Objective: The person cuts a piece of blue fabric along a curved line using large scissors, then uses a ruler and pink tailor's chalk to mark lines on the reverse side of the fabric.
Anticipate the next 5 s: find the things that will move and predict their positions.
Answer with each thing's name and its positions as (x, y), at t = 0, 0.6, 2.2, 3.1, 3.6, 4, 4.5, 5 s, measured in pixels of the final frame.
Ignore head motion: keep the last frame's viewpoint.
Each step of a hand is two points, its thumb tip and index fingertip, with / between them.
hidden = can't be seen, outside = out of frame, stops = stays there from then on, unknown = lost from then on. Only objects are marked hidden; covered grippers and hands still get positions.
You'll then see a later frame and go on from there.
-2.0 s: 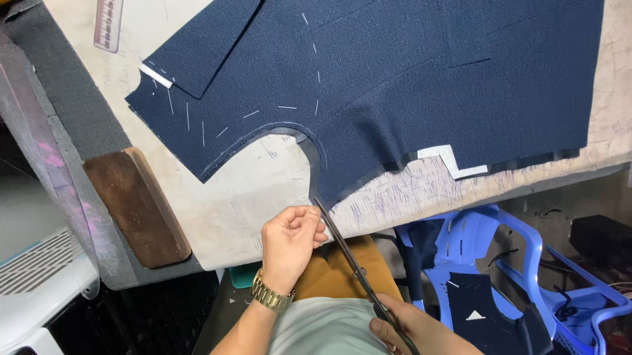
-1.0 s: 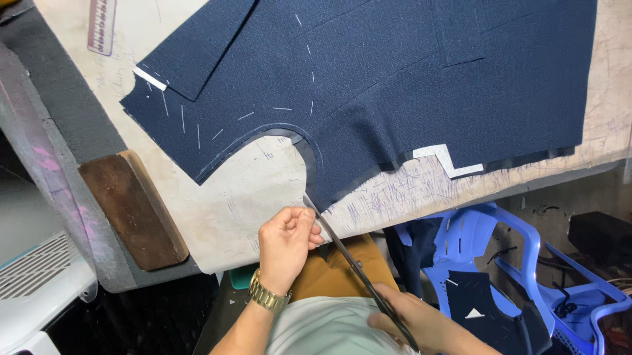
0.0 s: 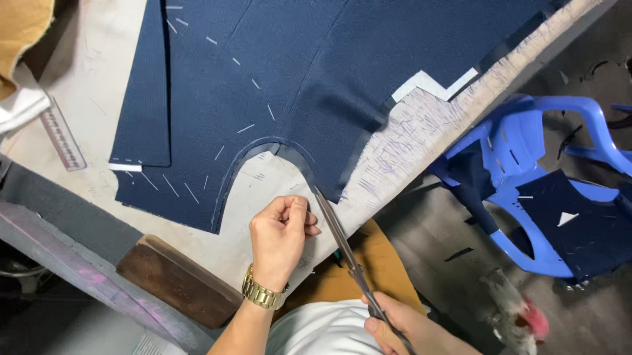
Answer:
large tailor's scissors: (355, 270) (355, 282) hidden (172, 239) (198, 252) (293, 258) (354, 284) (340, 277)
left hand: (302, 202)/(311, 211) (309, 206)/(312, 227) unknown
right hand: (366, 324)/(364, 327) (369, 336)/(362, 313) (299, 276)/(269, 321) (349, 348)/(336, 291) (362, 332)/(330, 306) (327, 343)/(328, 306) (364, 342)/(361, 318) (342, 327)/(345, 308)

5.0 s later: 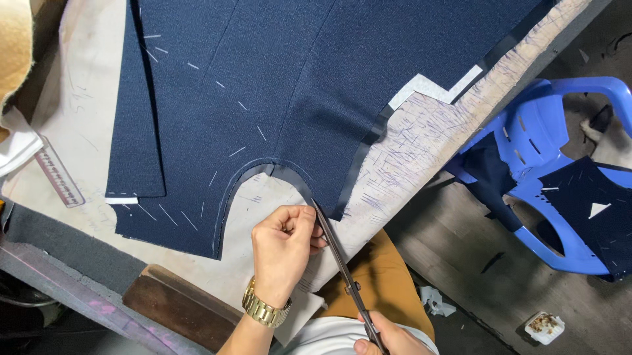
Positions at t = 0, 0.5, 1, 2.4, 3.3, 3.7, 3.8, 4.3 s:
large tailor's scissors: (352, 286) (348, 282) (348, 282) (359, 270) (366, 255) (369, 254) (366, 258) (368, 246)
right hand: (356, 340)/(359, 319) (349, 336)/(355, 312) (348, 333)/(356, 313) (367, 325)/(369, 317) (378, 312)/(382, 300) (386, 315)/(385, 295) (382, 320)/(379, 301) (388, 294)/(385, 285)

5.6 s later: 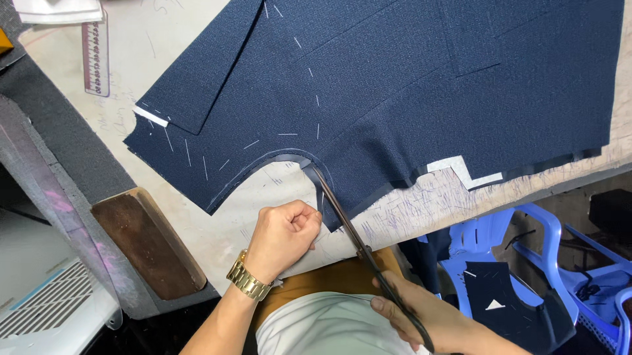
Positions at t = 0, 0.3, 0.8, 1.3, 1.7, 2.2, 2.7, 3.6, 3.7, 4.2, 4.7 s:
large tailor's scissors: (363, 252) (366, 247) (366, 232) (379, 217) (384, 209) (401, 232) (426, 182) (462, 256) (523, 192) outside outside
thin blue fabric strip: (319, 197) (319, 196) (319, 196) (318, 193) (317, 194) (314, 244) hidden hidden hidden hidden hidden
left hand: (316, 216)/(314, 231) (316, 216)/(313, 231) (315, 217)/(313, 229) (315, 216)/(312, 229) (316, 217)/(312, 230) (300, 277)/(293, 287) (309, 219)/(319, 194) (353, 267)/(364, 259) (366, 278)/(377, 272) (256, 253)/(262, 241) outside
right hand: (372, 299)/(369, 299) (380, 296)/(374, 291) (387, 281)/(384, 279) (413, 264)/(419, 267) (425, 251)/(425, 252) (447, 277)/(452, 262) (405, 230)/(410, 209) (448, 277)/(454, 241) (481, 238)/(498, 214) outside (612, 97)/(631, 84)

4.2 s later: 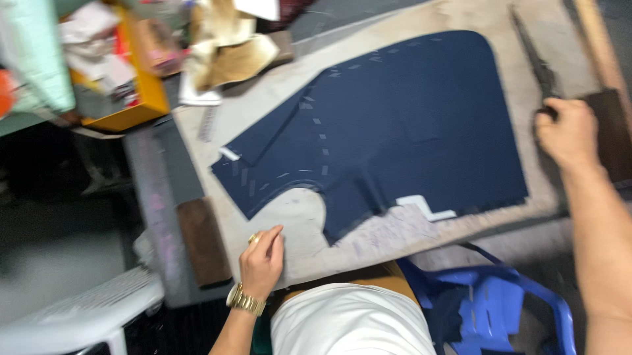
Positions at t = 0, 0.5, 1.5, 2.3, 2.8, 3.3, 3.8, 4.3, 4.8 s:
large tailor's scissors: (542, 74) (531, 59) stops
short clear ruler: (208, 122) (208, 122) (208, 122) (208, 122) (198, 123) (377, 72) (397, 202) (421, 215) (420, 205)
pink tailor's chalk: hidden hidden hidden (449, 216) (489, 138) (439, 33) (472, 96) (469, 171) (460, 165)
left hand: (277, 235)/(282, 227) (160, 70)/(160, 68) unknown
right hand: (537, 118)/(541, 102) (514, 159)/(522, 151) (479, 259)/(484, 255) (447, 214)/(435, 214) (485, 132)/(470, 135) (435, 27)/(437, 41) (462, 100)/(464, 106) (461, 181)/(463, 183) (453, 170)/(456, 174)

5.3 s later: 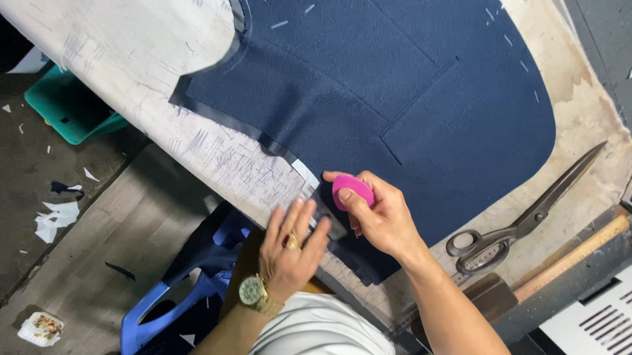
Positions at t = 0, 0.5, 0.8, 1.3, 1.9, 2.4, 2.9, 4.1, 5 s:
short clear ruler: (324, 215) (316, 192) (313, 189) stops
pink tailor's chalk: (353, 191) (357, 189) (363, 183) (360, 185) (357, 185) (358, 185) (357, 186) (333, 178) (346, 173)
left hand: (328, 234)/(326, 217) (329, 215)/(319, 191) (327, 214)/(317, 191) (324, 214)/(316, 190) (323, 213)/(316, 189) stops
right hand: (342, 192)/(347, 202) (339, 186)/(345, 203) (349, 185)/(350, 189) (355, 188)/(350, 186) (354, 188)/(352, 188) (356, 187)/(353, 187) (355, 187)/(351, 187) (329, 183)/(329, 171) (343, 179)/(343, 165)

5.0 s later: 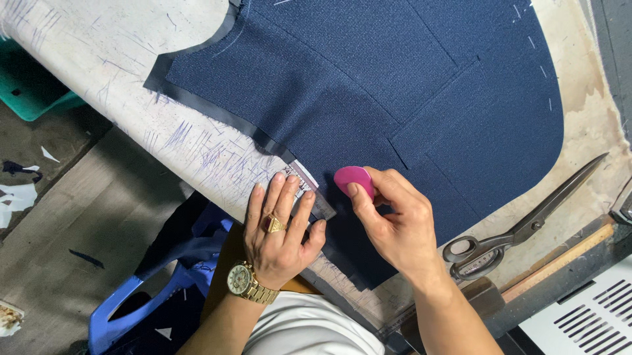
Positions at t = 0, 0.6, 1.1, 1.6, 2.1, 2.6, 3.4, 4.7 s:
pink tailor's chalk: (354, 181) (354, 180) (353, 178) (328, 165) (322, 156) (322, 157) (342, 172) (340, 184)
right hand: (350, 188)/(350, 171) (353, 185)/(354, 168) (351, 183)/(354, 166) (328, 172)/(330, 156) (324, 163)/(324, 149) (323, 164)/(324, 150) (339, 180)/(338, 168) (331, 192)/(329, 184)

